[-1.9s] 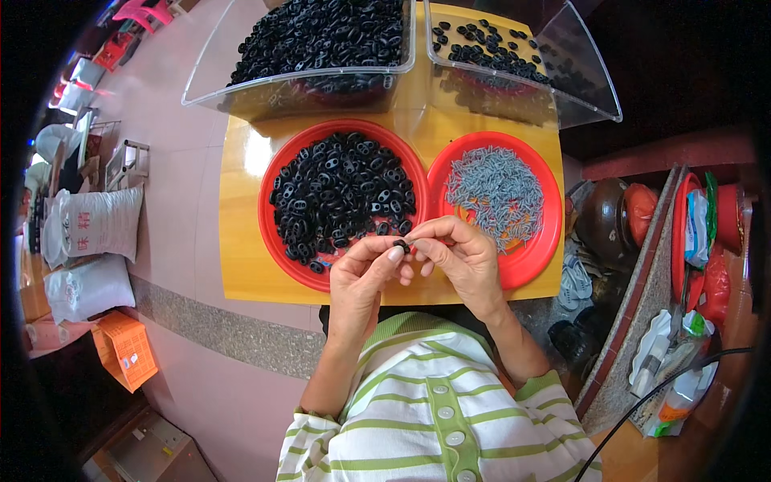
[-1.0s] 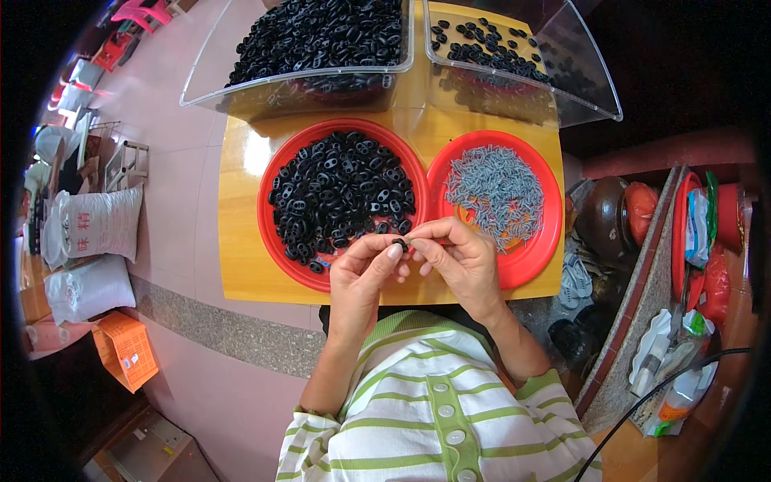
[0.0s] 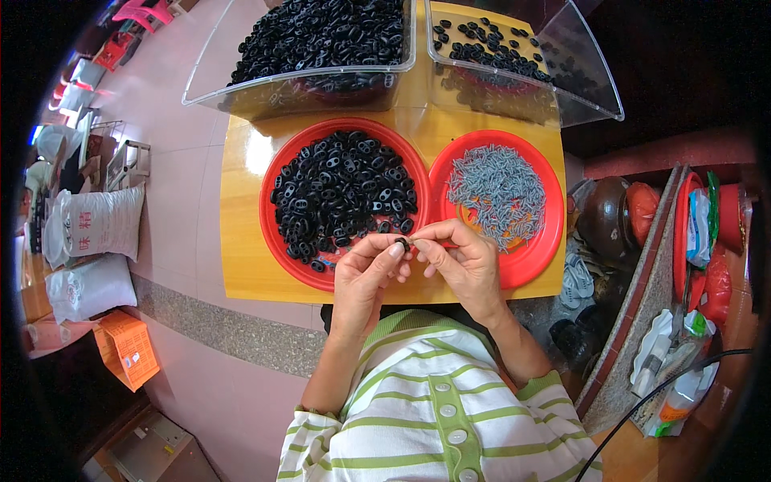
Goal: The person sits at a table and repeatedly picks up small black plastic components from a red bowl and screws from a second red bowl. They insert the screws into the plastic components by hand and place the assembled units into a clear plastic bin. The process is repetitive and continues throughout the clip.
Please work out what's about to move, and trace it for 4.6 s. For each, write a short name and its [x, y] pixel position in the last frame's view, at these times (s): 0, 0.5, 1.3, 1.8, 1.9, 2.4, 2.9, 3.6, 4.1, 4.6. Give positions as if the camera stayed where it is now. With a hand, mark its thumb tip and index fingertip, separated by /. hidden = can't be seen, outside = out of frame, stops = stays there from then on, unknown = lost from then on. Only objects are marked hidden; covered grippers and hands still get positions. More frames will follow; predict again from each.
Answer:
small black plastic insert: [402, 243] [401, 244] [402, 244] [402, 245] [402, 246] [387, 249] [379, 246] [371, 244] [401, 248] [402, 244]
black oval plastic shell: hidden hidden hidden hidden hidden hidden hidden [386, 230] [424, 237] [422, 242]
left hand: [393, 247]/[402, 241] [395, 248]/[403, 242] [395, 249]/[403, 242] [395, 249]/[403, 243] [396, 250]/[403, 243] [385, 255]/[391, 252] [376, 250]/[380, 247] [369, 249]/[374, 243] [400, 253]/[404, 242] [399, 247]/[403, 243]
right hand: [423, 243]/[420, 237] [423, 244]/[419, 237] [423, 244]/[418, 238] [422, 246]/[418, 239] [420, 247]/[418, 239] [404, 257]/[397, 250] [405, 210]/[413, 199] [404, 239]/[397, 223] [431, 246]/[425, 222] [432, 248]/[425, 230]

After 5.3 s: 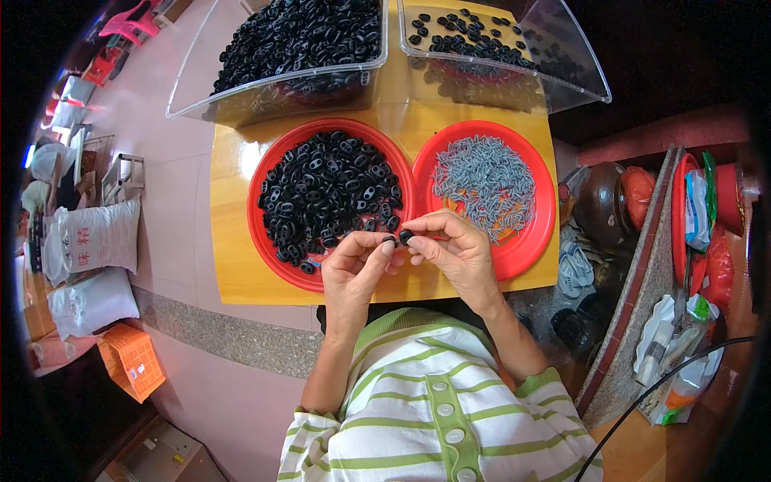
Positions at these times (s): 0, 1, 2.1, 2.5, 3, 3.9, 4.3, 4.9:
small black plastic insert: [390, 240] [396, 243] [417, 261] hidden hidden hidden hidden hidden
black oval plastic shell: [406, 236] [401, 239] [421, 260] hidden hidden hidden hidden hidden
small black plastic insert: hidden hidden hidden hidden hidden hidden [375, 242] [396, 245]
left hand: [387, 245]/[391, 240] [394, 249]/[399, 243] [410, 263]/[414, 247] [407, 260]/[407, 248] [378, 230]/[375, 219] [381, 231]/[373, 223] [375, 245]/[369, 235] [384, 248]/[398, 241]
right hand: [416, 243]/[409, 228] [414, 244]/[405, 235] [417, 273]/[418, 251] [415, 270]/[413, 256] [521, 59]/[521, 37] [442, 213]/[449, 205] [446, 224]/[450, 218] [416, 245]/[413, 238]

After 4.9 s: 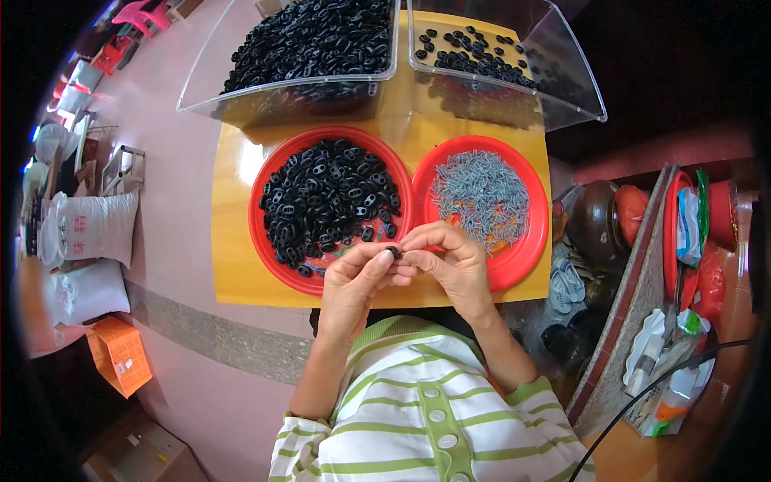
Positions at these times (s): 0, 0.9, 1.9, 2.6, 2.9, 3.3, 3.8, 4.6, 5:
small black plastic insert: [393, 252] [394, 249] [367, 247] [366, 245] [368, 244] [373, 240] [385, 246] [378, 239] [385, 239]
black oval plastic shell: hidden hidden hidden hidden [390, 228] [400, 230] [406, 230] [395, 234] [394, 237]
left hand: [381, 254]/[395, 248] [391, 254]/[401, 253] [364, 251]/[372, 251] [364, 248]/[370, 248] [364, 243]/[373, 236] [370, 243]/[379, 232] [380, 247]/[388, 239] stops
right hand: [413, 253]/[410, 246] [409, 255]/[410, 250] [394, 246]/[391, 240] [388, 224]/[387, 214] [400, 228]/[400, 220] [411, 235]/[406, 224] [410, 240]/[407, 217] [407, 242]/[402, 226] [406, 243]/[399, 229]

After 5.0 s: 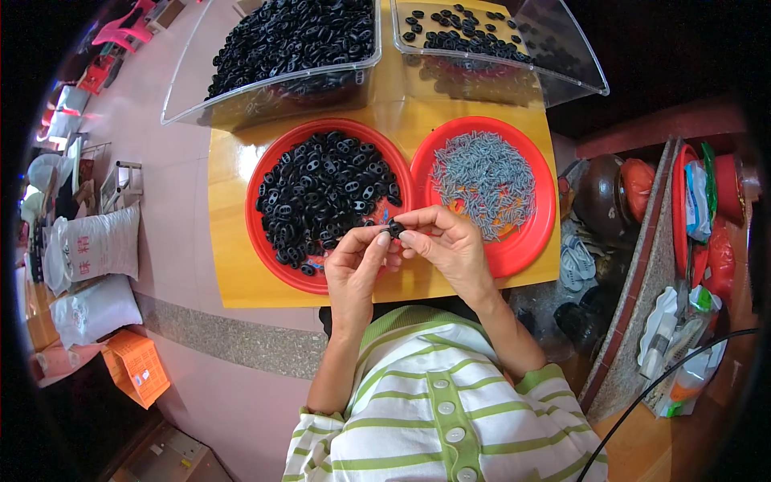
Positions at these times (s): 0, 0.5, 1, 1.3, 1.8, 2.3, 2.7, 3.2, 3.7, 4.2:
black oval plastic shell: [396, 229] [397, 227] [391, 233] [399, 233] [422, 264] hidden hidden hidden hidden hidden
left hand: [383, 238]/[390, 233] [389, 236]/[396, 228] [374, 239]/[385, 236] [382, 244]/[385, 222] [420, 273]/[414, 257] [369, 243]/[364, 227] [359, 238]/[356, 220] [362, 242]/[362, 231] [388, 268]/[386, 259] [389, 273]/[398, 267]
right hand: [409, 235]/[401, 220] [406, 234]/[399, 224] [398, 250]/[400, 222] [404, 252]/[405, 227] [428, 274]/[420, 255] [465, 160]/[464, 143] [528, 77]/[533, 63] [445, 212]/[451, 205] [448, 216]/[452, 211] [443, 213]/[444, 208]

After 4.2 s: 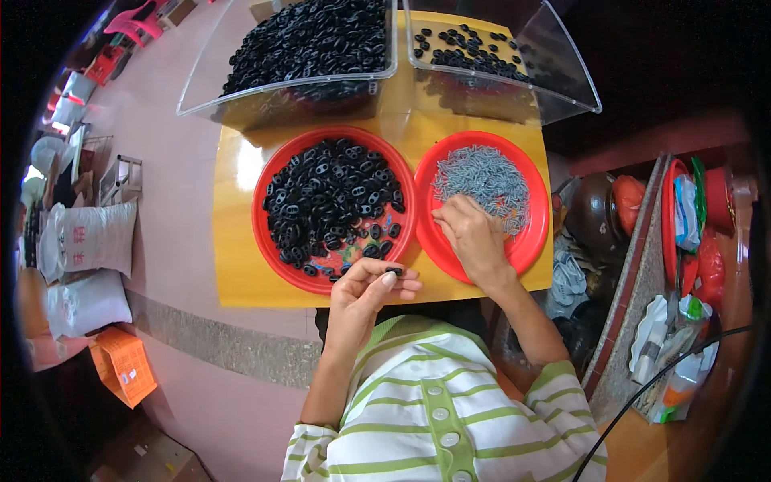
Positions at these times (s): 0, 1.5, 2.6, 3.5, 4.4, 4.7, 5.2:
small black plastic insert: [394, 271] [387, 267] [391, 270] [339, 262] [399, 258] stops
left hand: [390, 274]/[398, 269] [385, 271]/[392, 265] [388, 275]/[394, 270] [336, 265]/[341, 260] [396, 262]/[403, 256] stops
right hand: [441, 221]/[442, 216] [403, 267]/[399, 262] [404, 270]/[399, 266] [376, 239]/[381, 228] [426, 264]/[426, 245] [425, 267]/[425, 242] [421, 269]/[422, 246]

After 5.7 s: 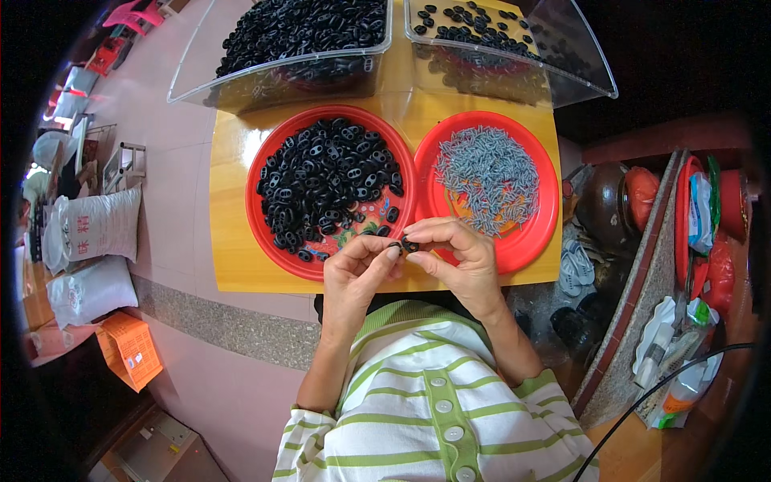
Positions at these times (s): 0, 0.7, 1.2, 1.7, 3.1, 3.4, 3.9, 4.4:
left hand: [391, 250]/[397, 246] [392, 249]/[400, 245] [390, 250]/[398, 243] [391, 249]/[396, 242] [394, 243]/[398, 234] [388, 241]/[397, 237] [385, 242]/[392, 239] [401, 265]/[401, 246]
right hand: [416, 257]/[416, 237] [414, 255]/[416, 240] [417, 249]/[414, 235] [413, 241]/[414, 226] [416, 240]/[408, 226] [408, 247]/[406, 225] [405, 252]/[409, 224] [407, 274]/[412, 252]

